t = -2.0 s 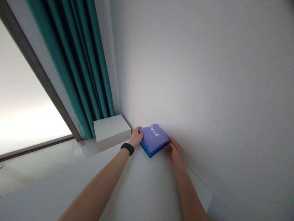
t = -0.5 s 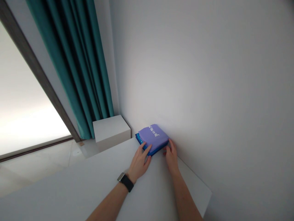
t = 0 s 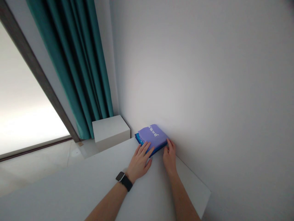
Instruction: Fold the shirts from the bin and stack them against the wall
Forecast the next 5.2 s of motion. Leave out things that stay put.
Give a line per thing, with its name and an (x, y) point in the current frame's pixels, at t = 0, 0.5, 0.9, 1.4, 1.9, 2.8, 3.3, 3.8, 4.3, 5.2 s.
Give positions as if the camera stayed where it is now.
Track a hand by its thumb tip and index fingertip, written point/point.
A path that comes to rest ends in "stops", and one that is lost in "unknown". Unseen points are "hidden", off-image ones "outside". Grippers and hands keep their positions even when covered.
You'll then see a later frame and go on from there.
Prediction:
left hand: (149, 159)/(155, 148) (140, 150)/(142, 141) (135, 130)/(137, 131) (142, 127)/(141, 131) (141, 127)/(141, 131) (163, 142)/(163, 132) (152, 136)/(151, 128) (145, 150)/(142, 136) (136, 153)/(137, 145) (130, 162)/(132, 161)
right hand: (166, 146)/(167, 138) (156, 148)/(155, 139) (151, 151)/(151, 140) (150, 151)/(150, 139) (150, 151)/(149, 140) (164, 149)/(164, 137) (164, 148)/(165, 136) (164, 148)/(165, 136) (169, 149)/(169, 140) (160, 162)/(160, 153)

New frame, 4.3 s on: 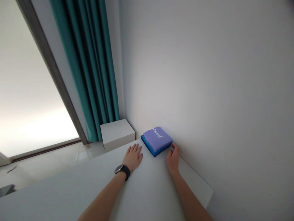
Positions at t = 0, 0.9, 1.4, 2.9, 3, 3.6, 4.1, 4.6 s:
left hand: (141, 154)/(142, 147) (135, 161)/(138, 161) (117, 178)/(119, 180) outside outside/(43, 220) unknown
right hand: (171, 151)/(172, 143) (163, 163)/(163, 155) (136, 173)/(132, 172) (69, 206)/(70, 206) (67, 210)/(67, 211) outside unknown

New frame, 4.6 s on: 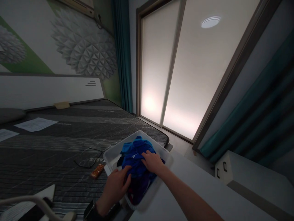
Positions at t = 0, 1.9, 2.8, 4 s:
royal blue marathon shirt: (137, 158) outside outside outside
left hand: (130, 174)/(132, 171) outside (200, 191)/(208, 189) (215, 203)/(214, 203)
right hand: (143, 160)/(143, 158) outside unknown

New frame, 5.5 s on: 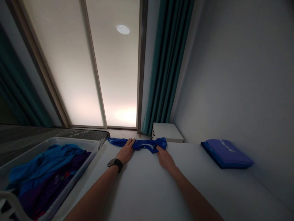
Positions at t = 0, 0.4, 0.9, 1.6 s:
royal blue marathon shirt: (143, 144) (144, 151) (145, 171) (156, 174)
left hand: (132, 147)/(134, 139) (128, 164)/(133, 153) (118, 198)/(131, 185) (138, 165)/(138, 154)
right hand: (158, 153)/(155, 148) (165, 165)/(160, 159) (183, 205)/(169, 188) (176, 174)/(177, 161)

